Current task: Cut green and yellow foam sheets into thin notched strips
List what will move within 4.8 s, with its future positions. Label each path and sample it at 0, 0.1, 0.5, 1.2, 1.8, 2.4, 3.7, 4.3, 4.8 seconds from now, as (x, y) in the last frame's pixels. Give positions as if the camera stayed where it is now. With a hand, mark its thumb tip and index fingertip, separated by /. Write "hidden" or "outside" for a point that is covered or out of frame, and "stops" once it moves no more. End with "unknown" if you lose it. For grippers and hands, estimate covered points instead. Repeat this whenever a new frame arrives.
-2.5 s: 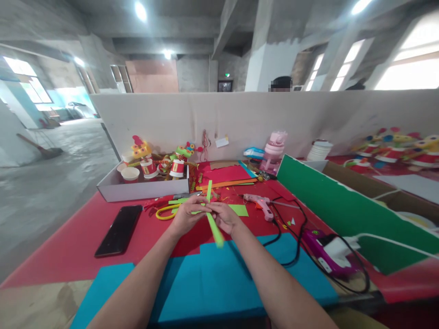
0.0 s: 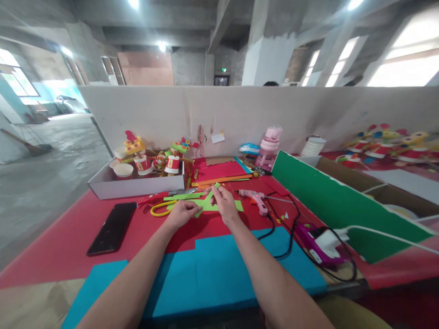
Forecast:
narrow green foam strip: (207, 199) (207, 200) (207, 200) (197, 195) (197, 196) (197, 196) (192, 197) stops
left hand: (202, 207)/(197, 217) (202, 207)/(197, 217) (202, 206)/(198, 214) (195, 201)/(194, 207) (193, 201)/(191, 205) (193, 203)/(192, 206) (162, 203)/(165, 203) (154, 197)/(158, 193) (160, 209)/(164, 199)
right hand: (212, 186)/(207, 191) (213, 186)/(208, 191) (213, 186)/(208, 191) (211, 190)/(205, 182) (203, 197)/(200, 201) (202, 200)/(198, 203) (206, 197)/(203, 203) stops

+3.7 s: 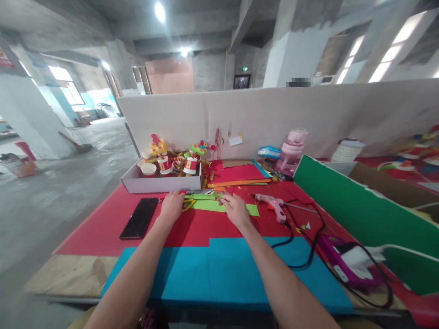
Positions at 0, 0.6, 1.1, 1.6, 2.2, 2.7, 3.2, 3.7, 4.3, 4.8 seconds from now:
narrow green foam strip: (208, 197) (210, 199) (212, 197) (217, 198) (223, 203) (209, 202) (203, 206) (203, 207) (231, 206) (224, 206)
scissors with yellow and red handles: (187, 201) (187, 201) (187, 200) (174, 190) (191, 226) (187, 239) (187, 238) (179, 235) (192, 227) (192, 228)
left hand: (181, 200)/(183, 200) (173, 195)/(177, 191) (178, 205)/(182, 197) (168, 182)/(174, 178) (196, 245)/(202, 224) (199, 254)/(208, 262) (201, 250)/(212, 256) (196, 232)/(198, 250) (191, 232)/(197, 220) (224, 206)/(219, 209)
right hand: (222, 198)/(218, 204) (222, 199)/(218, 205) (221, 199)/(218, 204) (222, 199)/(220, 205) (220, 197)/(220, 202) (218, 198)/(219, 208) (213, 203)/(215, 213) (213, 204)/(215, 212) (231, 190)/(232, 192) (225, 190)/(220, 193)

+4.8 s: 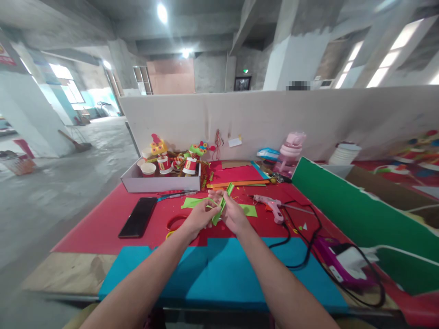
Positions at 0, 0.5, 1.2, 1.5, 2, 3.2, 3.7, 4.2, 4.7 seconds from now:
narrow green foam strip: (222, 205) (200, 193) (206, 198) (206, 198) (206, 198) (213, 177) (181, 195) stops
scissors with yellow and red handles: (180, 226) (180, 226) (196, 216) (193, 196) (194, 198) (186, 205) stops
wide green foam sheet: (217, 207) (217, 207) (217, 207) (217, 207) (217, 207) (217, 207) (222, 202) (227, 198) (216, 224)
left hand: (222, 206)/(218, 209) (187, 195)/(188, 193) (186, 219)/(191, 208) (184, 199)/(188, 192) (189, 201)/(191, 197) (203, 185)/(203, 184) unknown
right hand: (224, 190)/(219, 194) (242, 187)/(237, 189) (235, 188)/(231, 194) (233, 190)/(229, 196) (232, 190)/(228, 196) (233, 190)/(230, 196) (234, 190)/(231, 196) (215, 206)/(216, 207) (219, 232)/(220, 223)

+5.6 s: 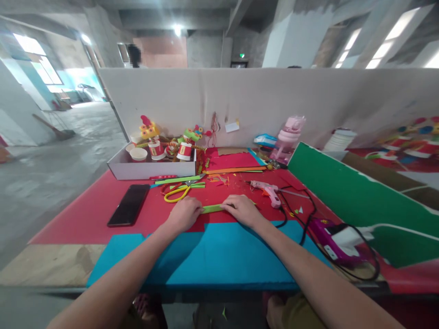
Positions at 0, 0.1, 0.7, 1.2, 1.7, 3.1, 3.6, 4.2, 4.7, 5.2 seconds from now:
wide green foam sheet: (212, 208) (212, 209) (213, 209) (212, 210) (212, 151) (218, 230) (229, 245) (229, 243) (226, 243) (222, 241)
left hand: (202, 209)/(200, 213) (201, 208)/(198, 212) (200, 212)/(197, 207) (203, 217)/(200, 206) (205, 170)/(204, 179) (217, 191)/(213, 201) (198, 197)/(201, 193) (199, 189)/(196, 188) (199, 189)/(194, 187) (197, 186)/(193, 185)
right hand: (220, 206)/(221, 209) (220, 204)/(222, 208) (221, 207)/(223, 205) (218, 209)/(221, 210) (221, 170)/(215, 167) (213, 181)/(209, 183) (200, 196)/(196, 202) (199, 194)/(198, 200) (200, 189)/(196, 198) (197, 192)/(195, 198)

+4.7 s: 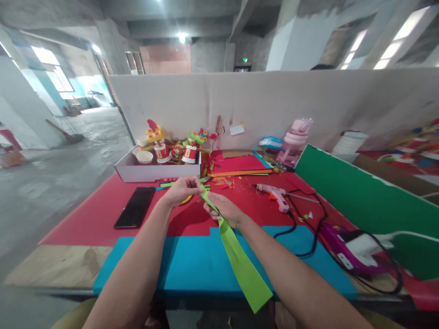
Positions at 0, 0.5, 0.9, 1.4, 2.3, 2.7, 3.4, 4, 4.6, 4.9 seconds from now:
wide green foam sheet: (234, 249) (230, 246) (230, 247) (232, 247) (233, 247) (226, 227) (221, 189) (221, 187) (217, 185) (218, 191)
left hand: (205, 192)/(200, 189) (204, 189)/(199, 188) (204, 187)/(199, 187) (207, 184)/(202, 187) (207, 190)/(206, 191) (199, 180)/(196, 184) (180, 171)/(181, 173) (189, 174)/(190, 175) (193, 177)/(193, 178) (195, 180)/(196, 180)
right hand: (207, 192)/(201, 201) (203, 195)/(201, 201) (202, 196)/(202, 202) (204, 194)/(204, 208) (204, 195)/(201, 203) (203, 205)/(201, 198) (243, 197)/(245, 198) (212, 186)/(212, 181) (215, 185)/(213, 189) (215, 191)/(214, 193)

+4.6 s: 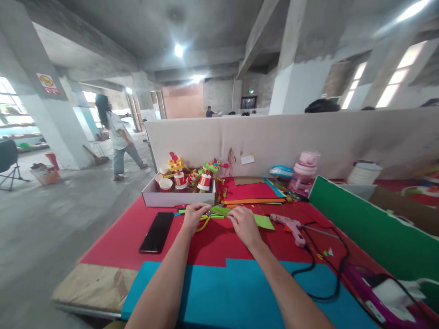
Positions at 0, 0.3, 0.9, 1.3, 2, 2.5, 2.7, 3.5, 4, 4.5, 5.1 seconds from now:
wide green foam sheet: (232, 215) (233, 221) (236, 219) (235, 219) (233, 221) stops
left hand: (210, 207)/(210, 207) (212, 209)/(212, 209) (210, 206)/(210, 206) (209, 205)/(207, 208) (215, 208)/(212, 211) (215, 207)/(213, 211) (216, 208)/(213, 210) (220, 211)/(219, 213) (221, 212)/(219, 216) (224, 215)/(223, 215) (215, 207)/(212, 209)
right hand: (230, 214)/(228, 218) (231, 220)/(230, 223) (230, 215)/(233, 222) (230, 215)/(232, 219) (223, 222)/(222, 216) (223, 221)/(221, 224) (224, 220)/(222, 226) (223, 218)/(221, 225) (224, 218)/(222, 223) (225, 218)/(223, 221) (227, 219)/(229, 214)

